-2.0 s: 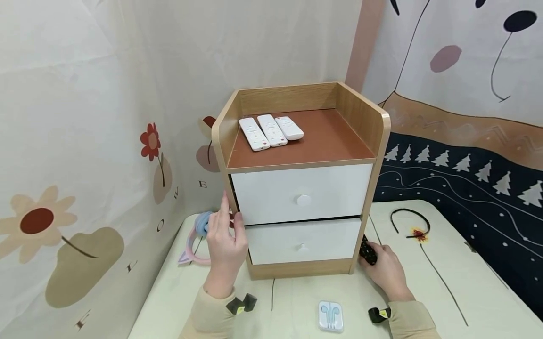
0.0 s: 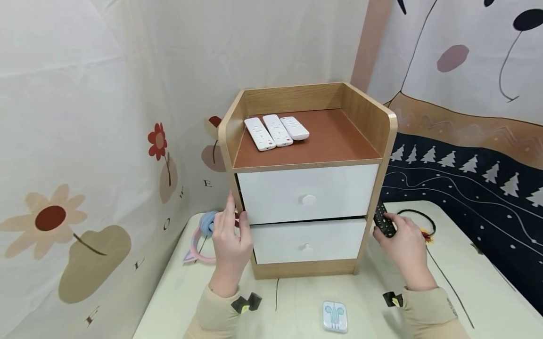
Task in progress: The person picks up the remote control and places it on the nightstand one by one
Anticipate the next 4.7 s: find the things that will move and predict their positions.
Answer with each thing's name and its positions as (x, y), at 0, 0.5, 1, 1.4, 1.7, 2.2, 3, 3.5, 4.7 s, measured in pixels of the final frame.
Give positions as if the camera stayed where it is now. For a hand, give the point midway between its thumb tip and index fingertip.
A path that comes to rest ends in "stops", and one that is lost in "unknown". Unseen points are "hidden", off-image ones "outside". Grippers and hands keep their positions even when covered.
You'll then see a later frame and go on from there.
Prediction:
black remote control: (383, 219) (396, 185) (412, 154) (429, 135) (414, 130) (353, 139) (331, 132) (322, 134) (314, 128)
right hand: (376, 222) (388, 190) (405, 161) (422, 144) (410, 142) (350, 147) (327, 141) (319, 139) (309, 132)

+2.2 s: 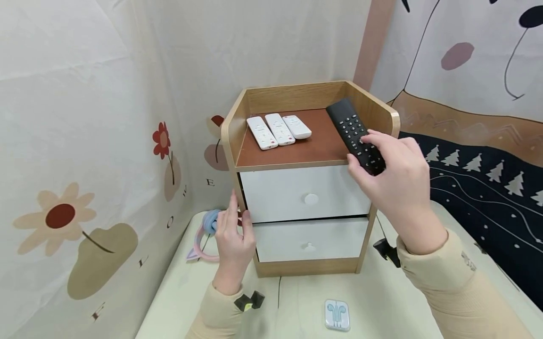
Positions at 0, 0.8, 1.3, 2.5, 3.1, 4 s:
black remote control: (356, 137) (333, 131) (324, 132) (316, 127) stops
right hand: (353, 145) (330, 139) (321, 138) (311, 131) (309, 129) (310, 126)

